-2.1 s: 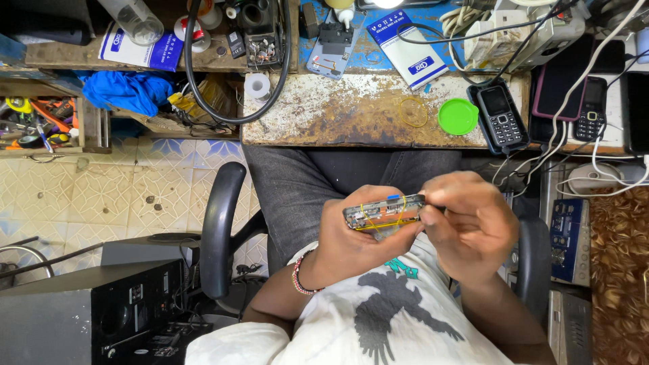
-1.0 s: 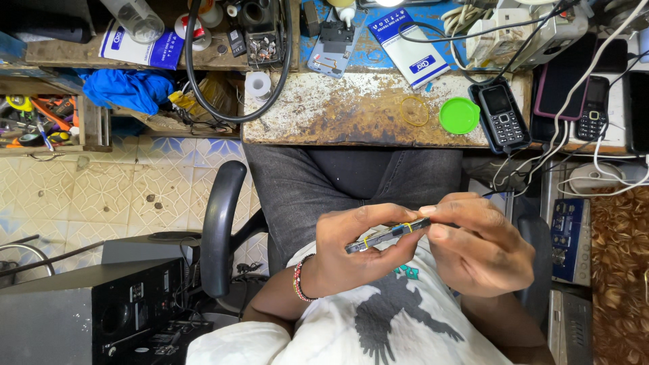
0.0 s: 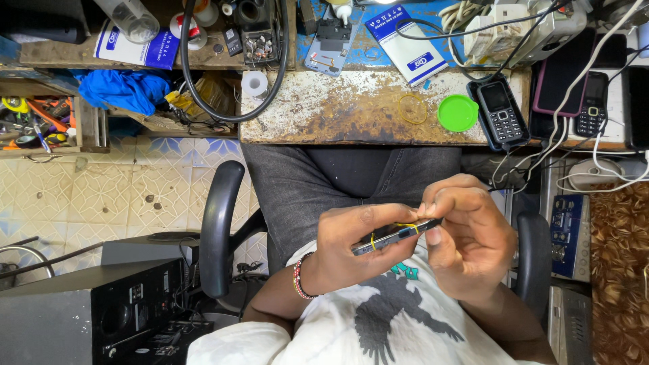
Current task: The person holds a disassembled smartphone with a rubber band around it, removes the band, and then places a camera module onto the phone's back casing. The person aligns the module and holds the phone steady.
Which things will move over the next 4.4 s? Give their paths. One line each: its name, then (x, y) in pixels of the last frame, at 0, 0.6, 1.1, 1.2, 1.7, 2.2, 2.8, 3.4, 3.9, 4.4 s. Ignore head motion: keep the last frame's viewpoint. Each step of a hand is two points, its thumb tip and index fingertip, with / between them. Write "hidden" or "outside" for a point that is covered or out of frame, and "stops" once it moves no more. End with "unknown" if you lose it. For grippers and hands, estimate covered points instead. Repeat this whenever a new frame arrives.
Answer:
disassembled smartphone: (396, 236) (391, 218) (390, 216) (389, 216) (373, 207) (362, 226) (363, 226) (359, 190) (362, 211) (363, 211)
yellow rubber band: (396, 230) (393, 217) (394, 217) (393, 218) (355, 205) (347, 227) (347, 227) (356, 198) (355, 211) (354, 208)
left hand: (417, 237)/(411, 214) (416, 225)/(407, 206) (413, 221)/(405, 203) (415, 225)/(405, 205) (388, 215)/(391, 190) (354, 215)/(348, 194) (347, 213)/(343, 193) (325, 168)/(343, 113) (336, 185)/(354, 147) (341, 185)/(351, 155)
right hand: (433, 224)/(433, 214) (430, 208)/(433, 199) (433, 207)/(428, 197) (430, 204)/(428, 198) (396, 238)/(399, 206) (392, 252)/(391, 228) (390, 249)/(387, 226) (393, 221)/(384, 212) (391, 239)/(356, 254) (433, 261)/(383, 224)

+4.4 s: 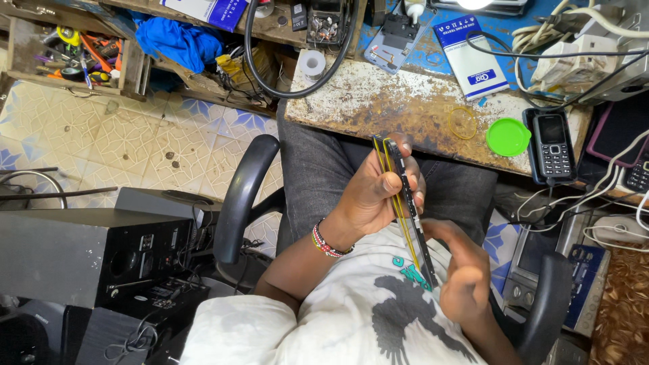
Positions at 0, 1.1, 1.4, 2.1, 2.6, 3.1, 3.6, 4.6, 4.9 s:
disassembled smartphone: (408, 213) (402, 216) (407, 215) (426, 224) (438, 239) (421, 192) (428, 190) (411, 168) (404, 165)
yellow rubber band: (399, 208) (395, 210) (400, 211) (431, 222) (441, 238) (421, 194) (425, 190) (414, 170) (409, 168)
left hand: (394, 181)/(406, 154) (397, 185)/(401, 166) (405, 187)/(407, 163) (441, 235)/(459, 211) (444, 247)/(470, 227) (391, 138)/(425, 143) (427, 171)/(436, 158) (368, 129)/(459, 146) (362, 125)/(453, 144)
right hand: (478, 277)/(419, 230) (441, 287)/(412, 232) (449, 283)/(417, 226) (417, 243)/(398, 230) (418, 244)/(410, 247) (435, 236)/(404, 229) (443, 231)/(441, 256) (422, 231)/(432, 199) (420, 233)/(432, 205)

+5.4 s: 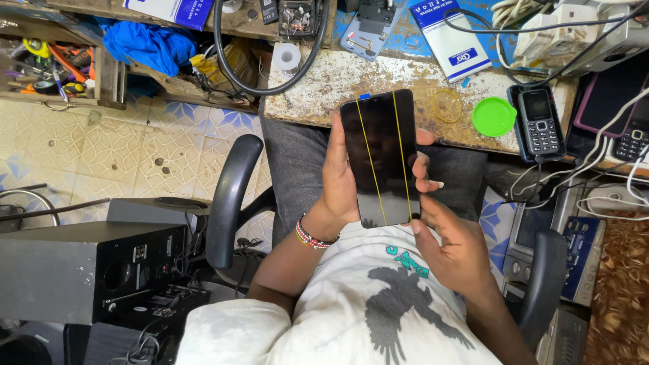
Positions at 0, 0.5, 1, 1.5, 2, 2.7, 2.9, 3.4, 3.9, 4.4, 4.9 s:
disassembled smartphone: (381, 159) (381, 159) (391, 167) (414, 185) (411, 191) (414, 192) (412, 177) (433, 157) (438, 160) (419, 149) (392, 143)
yellow rubber band: (387, 158) (386, 155) (393, 160) (418, 176) (420, 176) (414, 190) (412, 174) (430, 159) (456, 156) (404, 174) (375, 176)
left hand: (333, 121)/(428, 134) (339, 112)/(427, 131) (351, 122)/(432, 146) (384, 142)/(413, 145) (398, 139)/(450, 185) (398, 144)/(458, 184) (385, 132)/(449, 155) (419, 169)/(441, 138) (453, 170)/(445, 138) (416, 124)/(426, 126) (365, 110)/(416, 122)
right hand: (424, 227)/(424, 199) (422, 211)/(414, 202) (450, 175)/(454, 162) (457, 156)/(449, 155) (464, 146)/(458, 136) (479, 138)/(461, 138) (449, 172)/(455, 168) (435, 179)/(428, 184) (510, 149)/(520, 132) (408, 183)/(410, 175) (381, 205)/(374, 197)

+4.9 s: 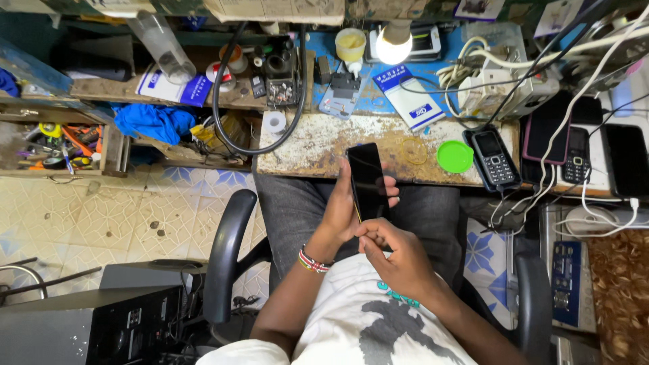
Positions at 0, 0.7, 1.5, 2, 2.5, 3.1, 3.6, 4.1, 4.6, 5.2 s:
disassembled smartphone: (369, 186) (342, 179) (366, 180) (322, 168) (306, 173) (301, 179) (301, 180) (295, 175) stops
yellow rubber band: (359, 216) (344, 182) (336, 217) (379, 139) (346, 125) stops
light blue phone back cover: (342, 94) (342, 94) (342, 94) (342, 94) (342, 94) (342, 94) (342, 94) (343, 121) (341, 136) (341, 136)
black camera module cover: (345, 83) (345, 83) (345, 83) (345, 83) (345, 83) (345, 83) (345, 83) (345, 83) (345, 125) (365, 105)
left hand: (343, 161)/(387, 166) (316, 161)/(341, 160) (367, 165)/(362, 162) (317, 147)/(341, 146) (289, 147)/(330, 155) (278, 150)/(323, 158) (279, 150)/(323, 159) (270, 144)/(318, 153) stops
right hand: (364, 240)/(358, 234) (363, 216)/(357, 210) (347, 240)/(340, 229) (403, 156)/(405, 150) (411, 205)/(408, 200) (352, 177)/(365, 155) (341, 147)/(349, 131) (347, 159)/(349, 152) (343, 136)/(349, 121) (367, 107)/(367, 109)

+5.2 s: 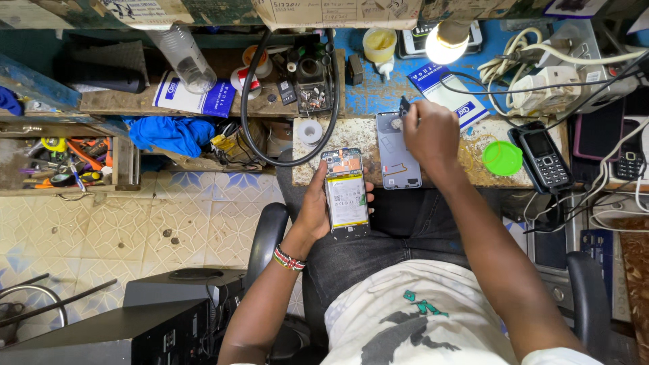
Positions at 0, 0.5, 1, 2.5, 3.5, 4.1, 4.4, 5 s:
disassembled smartphone: (346, 195) (349, 197) (359, 205) (364, 212) stops
black camera module cover: (406, 107) (407, 138) (381, 178) (369, 189) stops
left hand: (321, 163)/(367, 168) (321, 166)/(366, 174) (342, 177)/(379, 180) (348, 184)/(388, 191) (363, 190)/(379, 187) (362, 188)/(376, 182) (358, 189)/(366, 174) (358, 196)/(365, 175)
right hand: (413, 111)/(412, 113) (424, 136)/(423, 133) (398, 180)/(403, 167) (392, 181)/(396, 175) (386, 192)/(384, 189) (388, 196)/(382, 195) (386, 196)/(381, 194) (382, 199)/(373, 195)

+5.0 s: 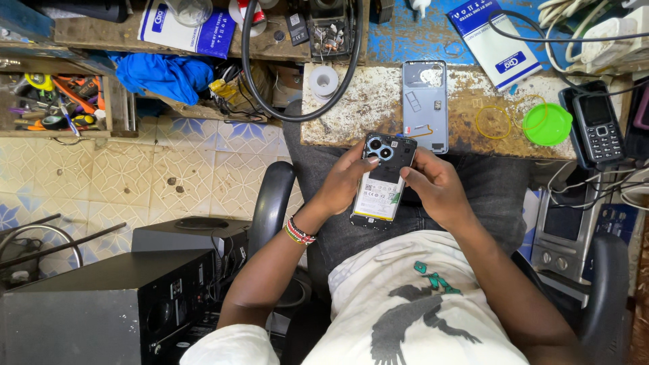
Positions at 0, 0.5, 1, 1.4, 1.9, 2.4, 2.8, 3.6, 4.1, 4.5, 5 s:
disassembled smartphone: (382, 181) (384, 184) (383, 185) (383, 185) (383, 186) (383, 187) (384, 188) (384, 187) (383, 186) (383, 188) (388, 194)
black camera module cover: (388, 156) (390, 157) (389, 159) (391, 162) (391, 163) (393, 164) (393, 165) (393, 162) (393, 162) (394, 163) (401, 168)
left hand: (374, 161)/(384, 136) (377, 158)/(390, 138) (386, 162)/(392, 146) (388, 166)/(395, 147) (389, 164)/(403, 139) (385, 164)/(408, 143) (387, 166)/(409, 144) (369, 168)/(402, 139) (374, 163)/(394, 136) (380, 161)/(403, 137) (383, 171)/(402, 136)
right hand: (402, 166)/(391, 160) (412, 161)/(398, 161) (409, 162)/(397, 172) (409, 160)/(398, 159) (414, 157)/(402, 161) (419, 163)/(404, 162) (425, 162)/(407, 157) (415, 162)/(401, 155) (412, 162)/(400, 157) (413, 163)/(400, 158) (398, 164)/(402, 153)

